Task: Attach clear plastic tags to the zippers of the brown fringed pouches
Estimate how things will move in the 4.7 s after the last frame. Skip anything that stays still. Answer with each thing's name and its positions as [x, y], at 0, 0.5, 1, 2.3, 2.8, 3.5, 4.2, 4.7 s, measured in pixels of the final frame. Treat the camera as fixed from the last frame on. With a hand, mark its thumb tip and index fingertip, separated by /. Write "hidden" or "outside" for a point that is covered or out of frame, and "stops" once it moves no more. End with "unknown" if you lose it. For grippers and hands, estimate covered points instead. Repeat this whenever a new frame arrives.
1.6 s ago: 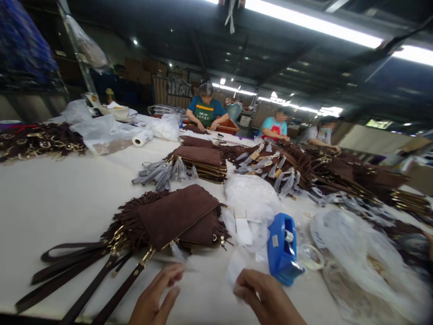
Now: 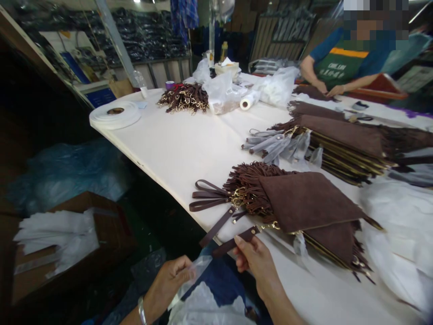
long clear plastic sleeve: [193, 274] [190, 276] [200, 278] [225, 268] [240, 265] [264, 259] [262, 260] [260, 265]
left hand: [196, 269]/[194, 279] [194, 269]/[192, 278] [203, 277]/[200, 283] [228, 266]/[228, 271] [250, 254]/[247, 260] [269, 246]/[268, 250] [267, 238]/[266, 238] [268, 240]/[264, 236]
right hand: [237, 236]/[239, 244] [226, 243]/[228, 260] [231, 250]/[233, 262] [273, 229]/[270, 229] [279, 233]/[276, 240] [285, 233]/[280, 242] [278, 241]/[274, 247] [276, 242]/[275, 245]

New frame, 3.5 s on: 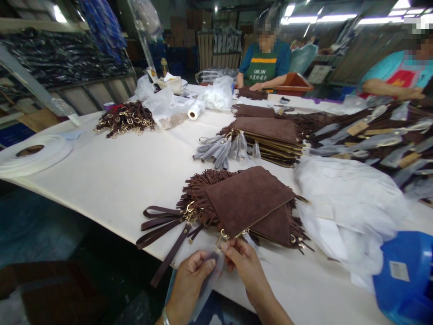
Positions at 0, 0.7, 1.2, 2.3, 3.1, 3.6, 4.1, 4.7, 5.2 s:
long clear plastic sleeve: [210, 278] [209, 280] [209, 286] [210, 283] [208, 285] [214, 281] [215, 287] [218, 292] [222, 291]
left hand: [215, 260]/[217, 264] [212, 253]/[215, 252] [214, 253]/[213, 250] [213, 251]/[214, 253] [213, 252]/[214, 254] [212, 252]/[215, 256] [214, 264]/[223, 253] [214, 262]/[222, 250] [211, 256]/[221, 251]
right hand: [225, 241]/[226, 251] [223, 251]/[223, 257] [222, 253]/[224, 255] [221, 257]/[220, 258] [218, 254]/[223, 248] [217, 252]/[219, 252] [219, 252]/[220, 252] [221, 252]/[220, 251] [227, 250]/[223, 254]

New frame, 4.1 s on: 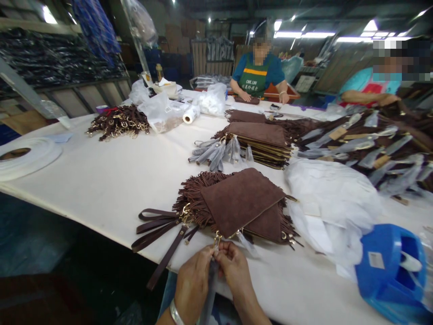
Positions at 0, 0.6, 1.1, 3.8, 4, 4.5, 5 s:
long clear plastic sleeve: [212, 284] [214, 289] [219, 287] hidden [201, 295] [201, 287] [205, 272]
left hand: [211, 262]/[219, 251] [211, 260]/[218, 248] [208, 254]/[217, 249] unknown
right hand: [215, 250]/[216, 251] [217, 250]/[216, 249] [223, 249]/[219, 253] outside [314, 300]/[310, 300] [222, 254]/[214, 259] [221, 252]/[215, 254]

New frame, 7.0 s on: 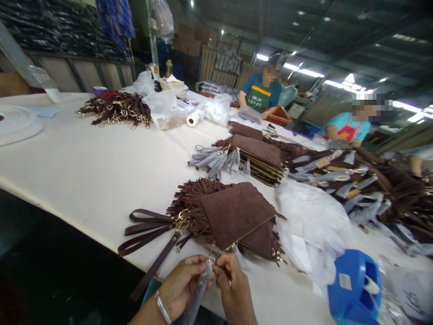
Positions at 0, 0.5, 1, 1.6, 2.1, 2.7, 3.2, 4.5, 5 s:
long clear plastic sleeve: [199, 293] [196, 294] [198, 290] [198, 299] [200, 300] [210, 303] [203, 308] hidden hidden
left hand: [212, 264]/[212, 266] [208, 263]/[207, 267] [202, 261]/[206, 260] [205, 260]/[203, 267] [204, 272]/[212, 271] [213, 275]/[213, 275] [213, 271]/[208, 277] unknown
right hand: [219, 268]/[219, 271] [212, 268]/[211, 274] [209, 266]/[206, 265] [210, 262]/[206, 260] [211, 270]/[207, 264] [213, 269]/[209, 251] [218, 276]/[212, 260] [350, 273]/[348, 254] unknown

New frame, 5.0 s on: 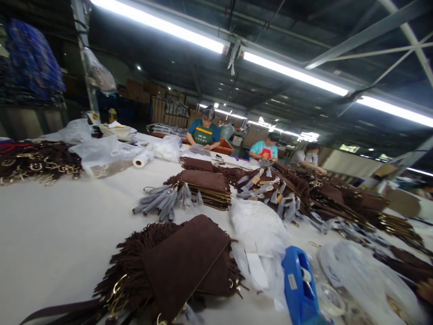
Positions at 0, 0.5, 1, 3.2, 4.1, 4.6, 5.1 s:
brown fringed pouch with wrist strap: [188, 257] [191, 254] [191, 253] [193, 253] [250, 182] stops
long clear plastic sleeve: hidden outside outside [131, 300] hidden hidden hidden
brown fringed pouch with wrist strap: [215, 278] [215, 278] [215, 278] hidden [183, 257] [180, 252] [187, 265]

